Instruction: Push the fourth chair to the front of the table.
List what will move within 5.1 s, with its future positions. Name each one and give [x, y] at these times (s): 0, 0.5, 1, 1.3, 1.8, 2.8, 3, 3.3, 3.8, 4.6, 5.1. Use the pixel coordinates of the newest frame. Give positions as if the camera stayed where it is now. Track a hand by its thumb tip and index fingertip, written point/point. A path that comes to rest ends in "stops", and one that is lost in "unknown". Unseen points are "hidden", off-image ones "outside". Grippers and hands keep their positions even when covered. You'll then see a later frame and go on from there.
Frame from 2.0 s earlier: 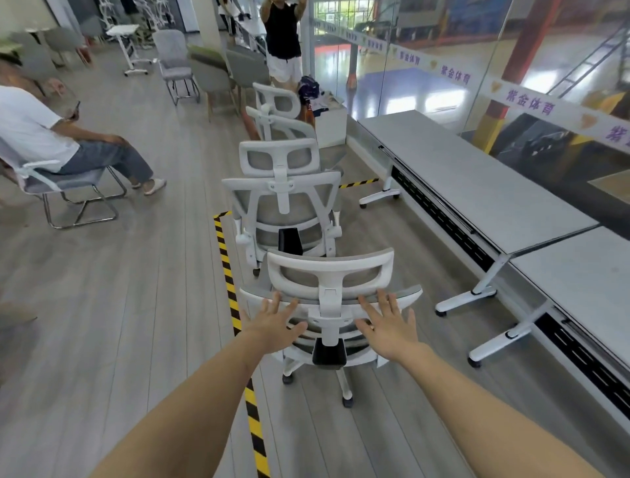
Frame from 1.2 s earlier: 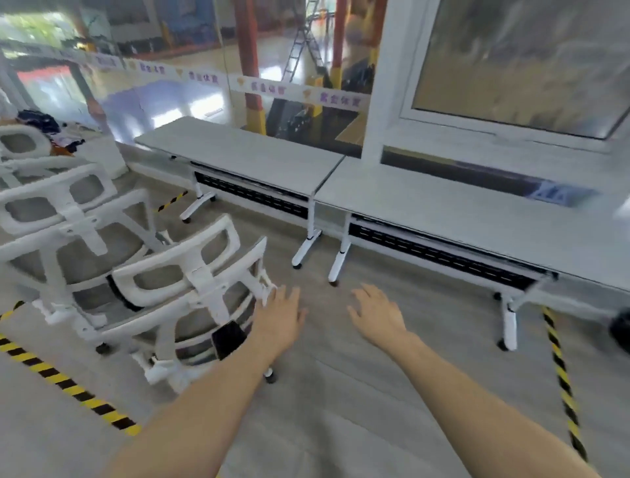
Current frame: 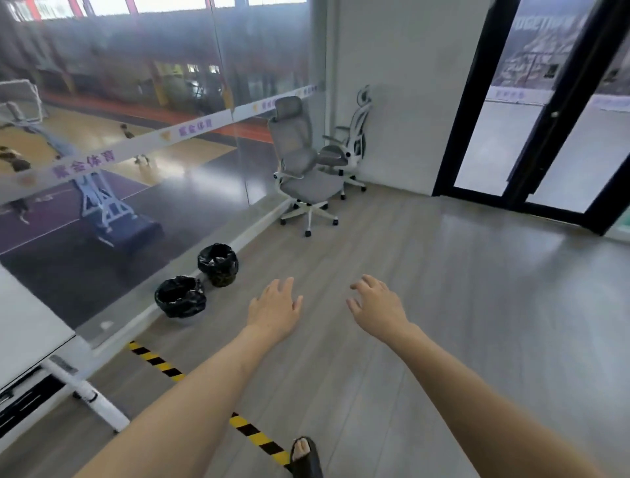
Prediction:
white office chair with grey mesh: [303, 169] [303, 169] [303, 169] [303, 169] [303, 169] [304, 169] [304, 170] [302, 172] [302, 175] [305, 180] [310, 183]
left hand: [300, 295]/[290, 279] [346, 191]/[340, 184] [334, 150]/[328, 148] [305, 141]/[300, 140] [277, 122]/[274, 121] [264, 111]/[262, 112] [264, 110]/[263, 111] [265, 110]/[264, 112] [270, 113]/[271, 112] [279, 122]/[281, 120] [278, 125]/[281, 122]
right hand: [350, 296]/[353, 286] [380, 196]/[383, 192] [359, 154]/[360, 152] [330, 141]/[329, 140] [300, 122]/[301, 121] [276, 106]/[278, 105] [273, 106]/[277, 105] [275, 106]/[278, 107] [281, 110]/[282, 110] [305, 116]/[311, 110] [304, 132]/[307, 128]

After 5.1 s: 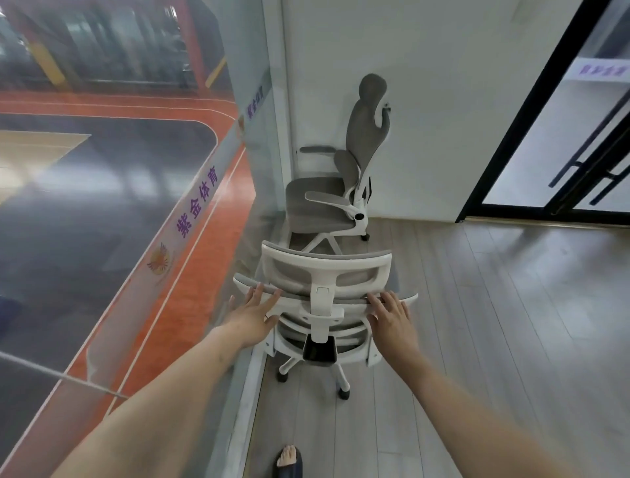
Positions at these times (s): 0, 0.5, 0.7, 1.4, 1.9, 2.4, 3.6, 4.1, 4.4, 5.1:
white office chair with grey mesh: [323, 310] [340, 313] [364, 316] [512, 411] outside outside hidden hidden hidden hidden
left hand: [275, 313]/[277, 288] [304, 316]/[304, 287] [336, 319]/[338, 289] [532, 383]/[540, 356] outside outside unknown
right hand: [372, 317]/[371, 296] [398, 319]/[398, 311] [433, 333]/[434, 322] outside outside unknown

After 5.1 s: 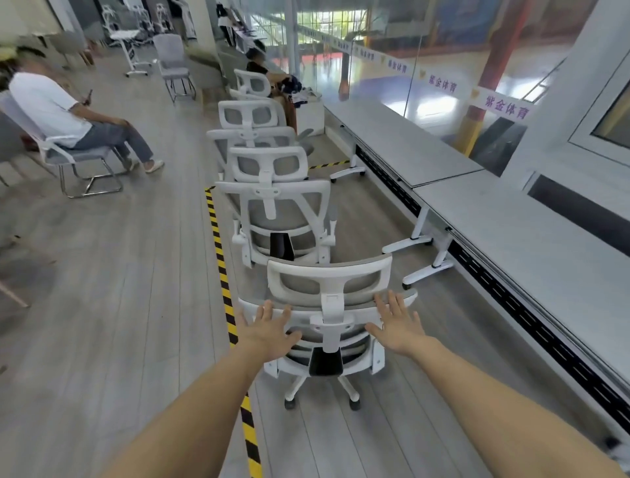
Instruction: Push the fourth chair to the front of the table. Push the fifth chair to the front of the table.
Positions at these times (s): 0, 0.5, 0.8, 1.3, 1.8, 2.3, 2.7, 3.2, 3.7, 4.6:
left hand: [299, 329]/[288, 303] [305, 322]/[304, 297] [368, 388]/[375, 357] outside unknown
right hand: [368, 322]/[378, 294] [376, 324]/[383, 311] [454, 432]/[465, 409] unknown

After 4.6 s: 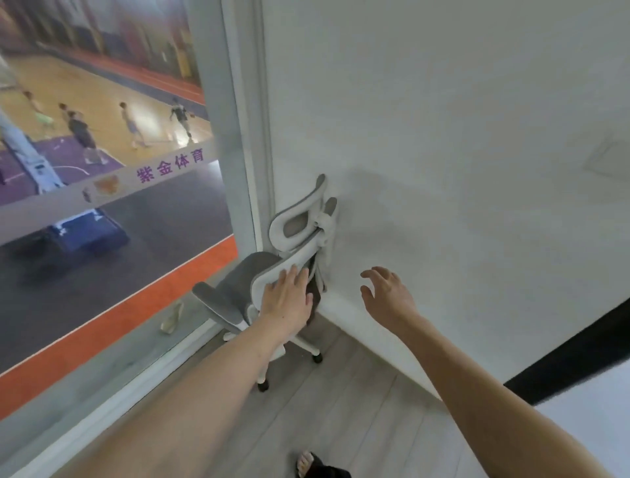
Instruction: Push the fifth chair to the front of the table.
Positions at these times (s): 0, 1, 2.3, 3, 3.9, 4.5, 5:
white office chair with grey mesh: [281, 276] [315, 239] [354, 371] outside hidden hidden hidden
left hand: [309, 293]/[303, 269] [316, 250]/[302, 235] [361, 404]/[324, 407] outside unknown
right hand: [365, 286]/[363, 275] [336, 211]/[328, 208] [347, 332]/[322, 330] outside unknown

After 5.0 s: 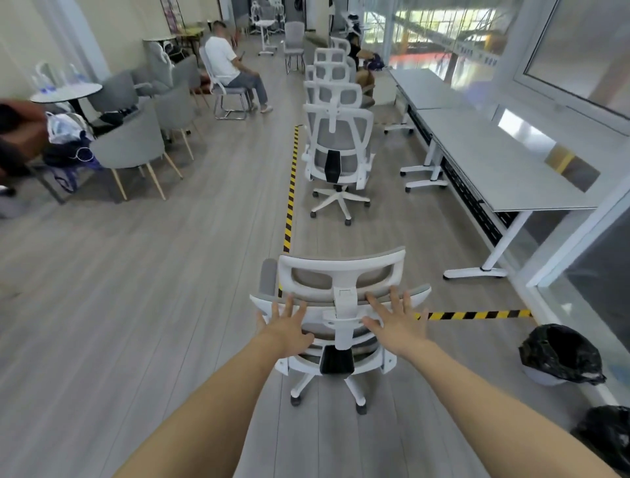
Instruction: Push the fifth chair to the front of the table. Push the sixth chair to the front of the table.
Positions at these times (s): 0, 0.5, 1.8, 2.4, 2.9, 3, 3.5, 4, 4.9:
white office chair with grey mesh: [341, 323] [318, 228] [324, 150] [391, 256] [391, 256] [391, 256] hidden hidden hidden
left hand: [312, 335]/[303, 301] [296, 233]/[297, 216] [308, 148]/[308, 142] [258, 121]/[259, 116] [243, 99]/[244, 98] [241, 96]/[241, 95] [234, 81]/[234, 82] [247, 58]/[249, 60] [274, 48]/[276, 50]
right hand: [364, 315]/[368, 293] [333, 226]/[344, 213] [333, 142]/[340, 147] [277, 120]/[280, 118] [260, 104]/[262, 105] [257, 99]/[260, 100] [248, 80]/[250, 81] [260, 64]/[262, 64] [286, 51]/[288, 52]

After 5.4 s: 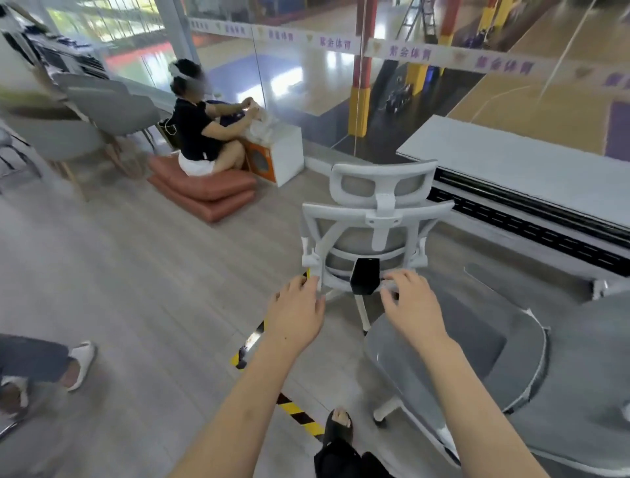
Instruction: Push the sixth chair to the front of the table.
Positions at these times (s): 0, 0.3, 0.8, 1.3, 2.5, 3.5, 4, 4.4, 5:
white office chair with grey mesh: [372, 241] [372, 241] [364, 236] [345, 236] [356, 233] [376, 212] [370, 223] [370, 220] [379, 213]
left hand: [320, 295]/[315, 283] [339, 209]/[340, 193] [356, 162]/[358, 165] [318, 154]/[321, 158] [326, 163]/[315, 143] [356, 149]/[339, 129] [345, 161]/[330, 140] [344, 158]/[331, 137] [357, 150]/[345, 131]
right hand: [386, 290]/[388, 281] [400, 194]/[401, 186] [391, 171]/[398, 169] [340, 167]/[352, 167] [363, 177]/[403, 176] [392, 159]/[428, 156] [381, 172]/[420, 170] [380, 169]/[420, 170] [392, 159]/[431, 162]

